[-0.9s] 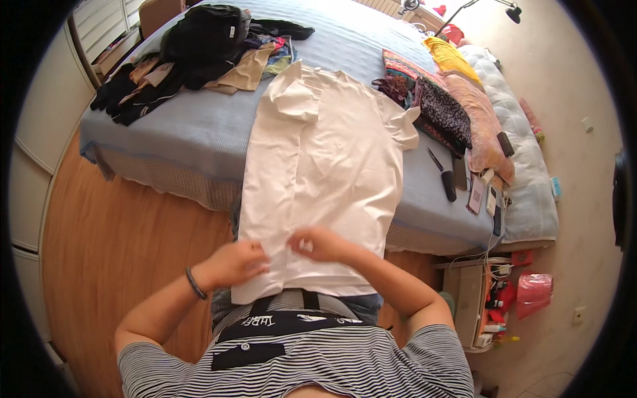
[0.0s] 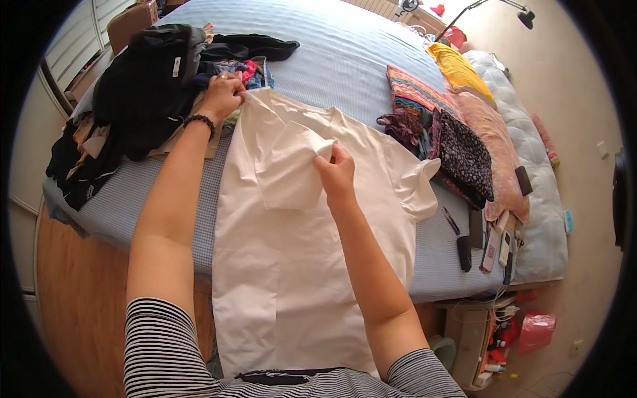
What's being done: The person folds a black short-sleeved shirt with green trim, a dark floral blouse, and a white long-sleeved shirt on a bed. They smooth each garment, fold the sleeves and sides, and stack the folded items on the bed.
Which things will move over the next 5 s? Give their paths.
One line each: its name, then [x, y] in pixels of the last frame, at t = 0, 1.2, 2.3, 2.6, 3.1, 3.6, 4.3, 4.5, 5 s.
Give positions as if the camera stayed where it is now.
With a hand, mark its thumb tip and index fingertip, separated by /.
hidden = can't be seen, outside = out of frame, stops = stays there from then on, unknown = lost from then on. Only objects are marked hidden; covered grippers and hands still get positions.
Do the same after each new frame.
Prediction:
white short-sleeved shirt: [314, 229] [315, 238] [324, 263] [325, 263] [319, 274] [321, 296] [332, 287] [327, 298] [306, 288]
left hand: [239, 96]/[239, 97] [245, 127]/[254, 134] [294, 149]/[318, 164] [332, 179]/[329, 170] [325, 139]/[322, 127] outside/[329, 385] [338, 182]/[325, 185] [312, 138]/[309, 129] [272, 163]/[270, 147]
right hand: [315, 160]/[314, 155] [265, 229]/[254, 208] [354, 208]/[364, 181] [379, 329]/[389, 314] [377, 370]/[375, 354] [414, 362]/[418, 345] [390, 378]/[399, 362] [373, 397]/[373, 389] outside/[336, 389]

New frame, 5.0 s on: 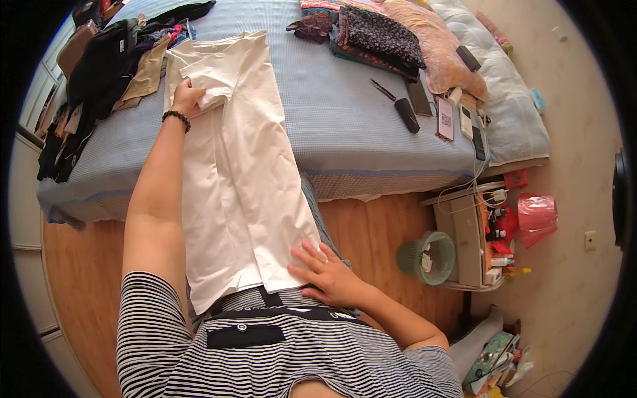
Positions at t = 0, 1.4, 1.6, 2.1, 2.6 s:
white short-sleeved shirt: [239, 164] [234, 136] [237, 134] [234, 136] [223, 133]
left hand: [202, 85]/[200, 75] [234, 108]/[250, 91] [235, 118]/[241, 91] [212, 120]/[212, 107] [224, 187]/[208, 156]
right hand: [307, 292]/[292, 270] [263, 36]/[261, 49] [263, 45]/[263, 50] [259, 46]/[259, 48] [198, 101]/[210, 84]

